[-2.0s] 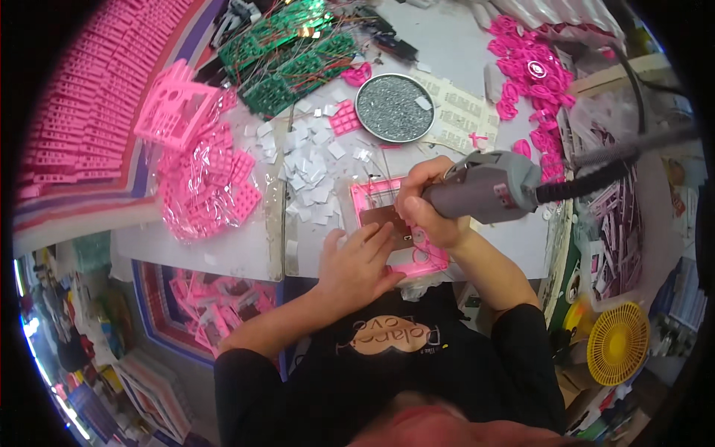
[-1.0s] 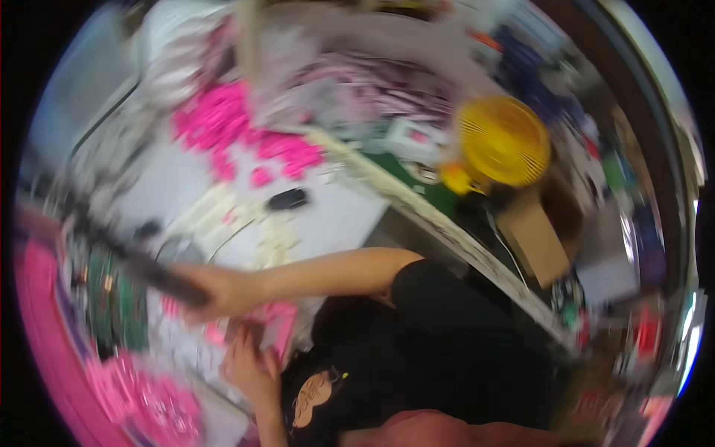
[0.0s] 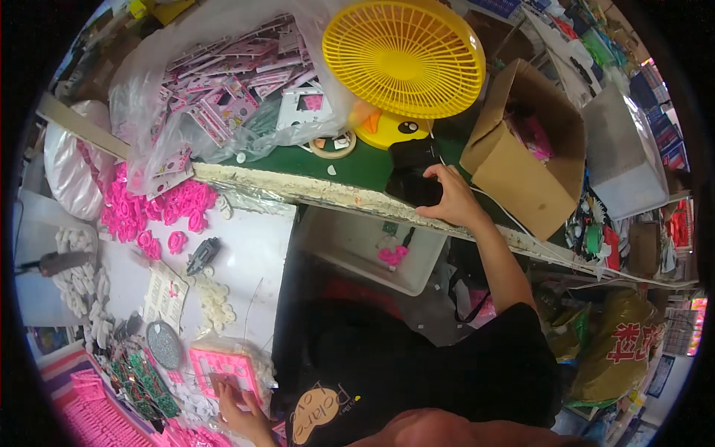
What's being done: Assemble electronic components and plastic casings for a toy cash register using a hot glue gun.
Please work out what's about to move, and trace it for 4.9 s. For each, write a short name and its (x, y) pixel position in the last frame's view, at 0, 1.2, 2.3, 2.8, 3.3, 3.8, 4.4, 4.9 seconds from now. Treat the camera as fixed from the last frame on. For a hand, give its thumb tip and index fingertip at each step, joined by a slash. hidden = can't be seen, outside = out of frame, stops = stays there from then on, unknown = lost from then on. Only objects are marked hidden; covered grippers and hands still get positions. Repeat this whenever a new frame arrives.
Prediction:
grey electric screwdriver: (61, 263) (61, 263) (83, 324) (133, 350) (163, 406) (151, 389) (151, 366) (190, 398)
left hand: (244, 396)/(226, 389) (248, 387)/(231, 383) (169, 336)/(171, 339) (213, 367)/(209, 369) (238, 389)/(232, 390) (224, 385)/(216, 389) (184, 360)/(179, 356) (172, 338)/(173, 336)
right hand: (419, 211)/(426, 172) (387, 219)/(379, 186) (97, 333)/(81, 323) (153, 376)/(139, 365) (193, 426)/(179, 418) (173, 416)/(160, 405) (173, 402)/(160, 389) (213, 420)/(198, 415)

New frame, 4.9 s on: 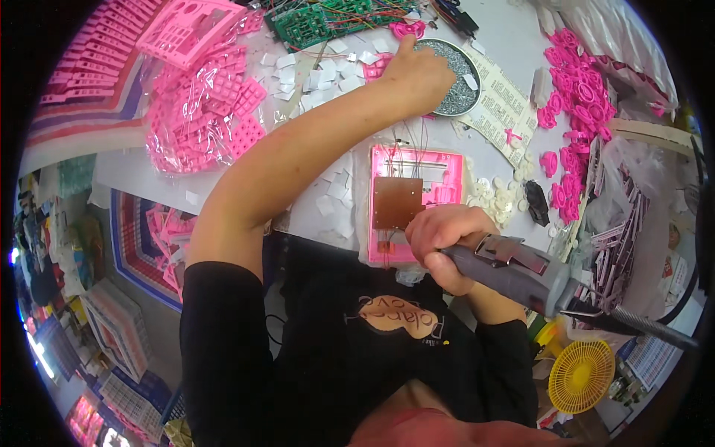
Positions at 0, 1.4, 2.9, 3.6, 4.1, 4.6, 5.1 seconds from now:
grey electric screwdriver: (503, 272) (501, 230) (602, 98) stops
left hand: (437, 86)/(434, 83) (384, 241)/(383, 226) (376, 268)/(383, 265) (389, 245)/(387, 230) (378, 235)/(378, 226) stops
right hand: (424, 260)/(443, 241) (408, 223)/(429, 196) (415, 242)/(407, 239) (404, 243)/(400, 234) (396, 231)/(390, 213) (398, 232)/(394, 214) (398, 230)/(398, 215)

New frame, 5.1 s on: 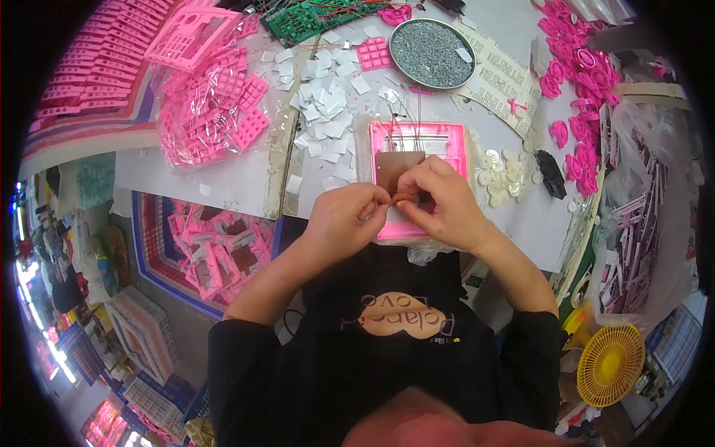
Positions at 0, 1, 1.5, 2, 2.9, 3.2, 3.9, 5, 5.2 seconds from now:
pink casing with brown circuit board: (418, 181) (418, 180) (422, 181) (420, 181) (417, 181) (429, 172) (418, 180) stops
left hand: (384, 207)/(384, 200) (389, 210)/(394, 197) (392, 214)/(394, 205) (364, 235)/(359, 221) (385, 203)/(389, 170) (393, 219)/(401, 156) (396, 239)/(402, 232) stops
right hand: (405, 206)/(403, 190) (411, 225)/(409, 216) (413, 230)/(408, 217) (410, 230)/(401, 211) (411, 244)/(397, 220) (404, 236)/(387, 214) (435, 218)/(431, 214) (455, 247)/(455, 239) (450, 246)/(450, 239)

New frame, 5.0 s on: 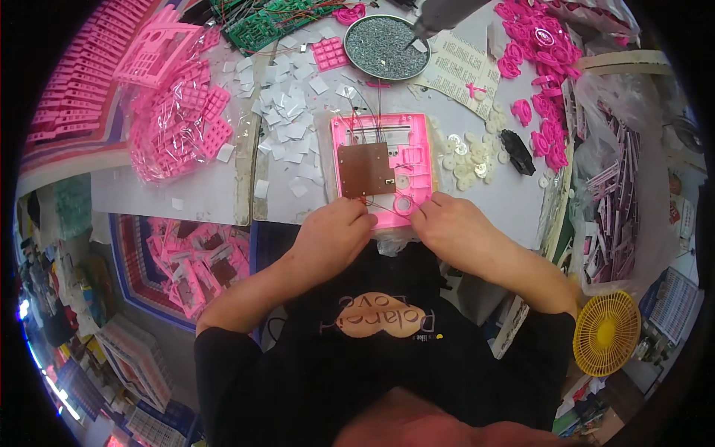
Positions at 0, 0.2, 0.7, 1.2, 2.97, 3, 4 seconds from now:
left hand: (368, 234)/(372, 223) (369, 235)/(373, 224) (391, 244)/(410, 226) (389, 245)/(412, 222) (380, 153)/(383, 146) stops
right hand: (427, 234)/(426, 226) (423, 234)/(422, 227) (430, 241)/(423, 217) (391, 137)/(395, 129) (406, 182)/(414, 177) (406, 181)/(413, 175) (404, 166)/(405, 156)

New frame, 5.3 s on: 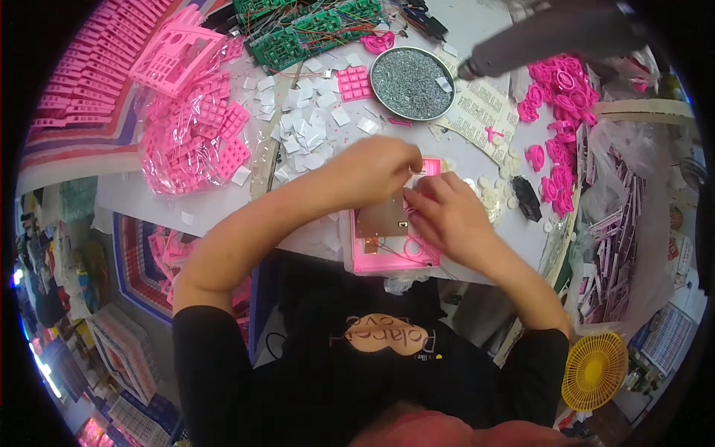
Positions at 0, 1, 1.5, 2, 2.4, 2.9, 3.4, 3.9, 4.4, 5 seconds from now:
light grey plastic display part: (520, 84) (520, 84) (520, 84) (520, 84) (520, 84) (479, 128) (383, 200) (388, 208) (380, 220) (378, 213)
left hand: (403, 168)/(405, 158) (394, 192)/(394, 186) (388, 193)/(391, 189) (386, 188)/(389, 184) (377, 182)/(377, 177) (366, 180)/(364, 173) (369, 186)/(366, 178) (369, 197)/(374, 192) (371, 206)/(375, 198) (378, 201)/(373, 194)
right hand: (420, 219)/(412, 195) (407, 196)/(410, 183) (413, 210)/(409, 182) (412, 211)/(410, 181) (485, 99)/(494, 76) (488, 141)/(496, 104) (407, 216)/(401, 181) (408, 223)/(401, 191) (406, 226)/(393, 207) (403, 238)/(396, 205)

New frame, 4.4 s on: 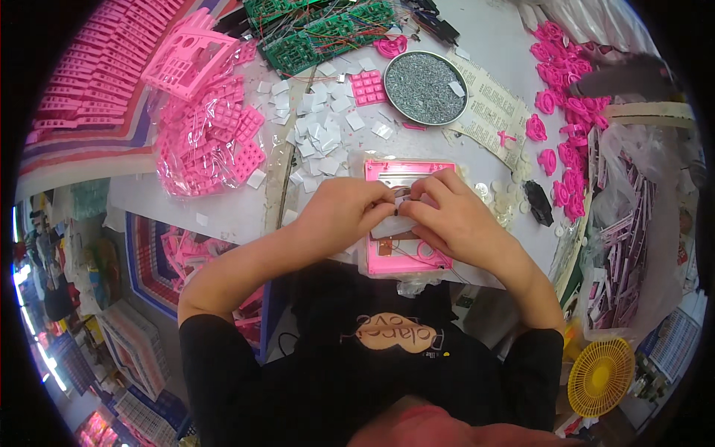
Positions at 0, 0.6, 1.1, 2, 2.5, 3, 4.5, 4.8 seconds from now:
grey electric screwdriver: (626, 78) (626, 78) (562, 37) (570, 263) (545, 232) (523, 241) (595, 73) (595, 73)
light grey plastic display part: (393, 223) (392, 217) (401, 216) (420, 210) (402, 223) (410, 222) (429, 208) (427, 182)
left hand: (385, 211)/(389, 202) (392, 205)/(387, 198) (424, 93)/(422, 92) (404, 231)/(412, 220) (390, 240)/(381, 213) (390, 239)/(385, 213) (396, 227)/(391, 193) (393, 227)/(389, 185)
right hand: (419, 230)/(407, 211) (416, 242)/(410, 209) (522, 43)/(520, 3) (488, 285)/(498, 220) (448, 236)/(460, 188) (423, 241)/(431, 195) (428, 226)/(420, 192) (425, 166)/(438, 163)

